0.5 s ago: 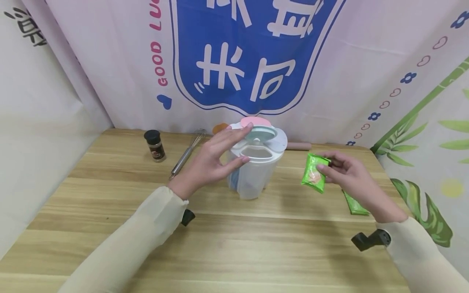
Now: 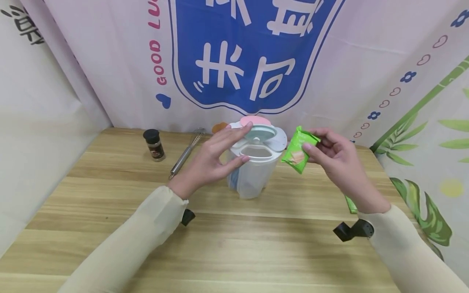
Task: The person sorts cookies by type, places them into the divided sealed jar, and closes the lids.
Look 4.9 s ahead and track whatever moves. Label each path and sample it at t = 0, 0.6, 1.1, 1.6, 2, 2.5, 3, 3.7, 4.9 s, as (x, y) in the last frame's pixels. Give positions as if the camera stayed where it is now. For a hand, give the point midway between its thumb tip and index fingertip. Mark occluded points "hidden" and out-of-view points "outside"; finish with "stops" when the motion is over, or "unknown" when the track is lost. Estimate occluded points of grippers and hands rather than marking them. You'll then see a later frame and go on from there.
green cookie packet: (299, 150) (273, 133) (263, 143) (261, 149) (250, 185) stops
right hand: (296, 141) (273, 129) (260, 141) (255, 148) (257, 150) (264, 151) (295, 159) (340, 190) (350, 194)

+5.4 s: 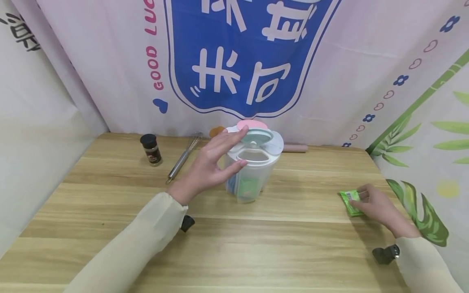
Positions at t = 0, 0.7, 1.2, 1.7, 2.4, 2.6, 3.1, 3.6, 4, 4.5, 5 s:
green cookie packet: (352, 203) (355, 196) (343, 184) (323, 172) (294, 147) (282, 144) (262, 143) (256, 150) (256, 150) (256, 147) (253, 152)
right hand: (348, 195) (350, 186) (338, 175) (320, 163) (296, 141) (285, 139) (266, 141) (259, 148) (259, 147) (258, 146) (255, 148)

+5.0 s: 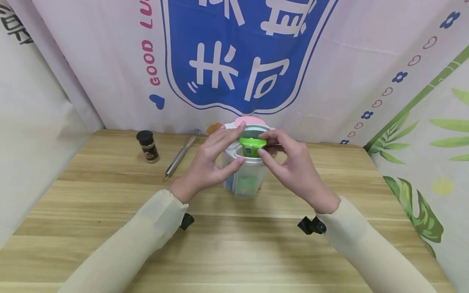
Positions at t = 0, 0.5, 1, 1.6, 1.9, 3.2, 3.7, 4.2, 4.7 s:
green cookie packet: (251, 149) (249, 180) stops
light blue flip lid of the divided jar: (254, 132) (254, 132) (254, 132) (253, 133) (253, 133) (256, 140) (254, 147) (254, 151) (254, 152)
left hand: (237, 143) (237, 142) (238, 143) (237, 141) (235, 135) (237, 139) (236, 147) (236, 150) (236, 152)
right hand: (253, 145) (254, 145) (268, 129) (260, 131) (260, 132) (260, 143) (260, 152) (260, 156) (260, 158)

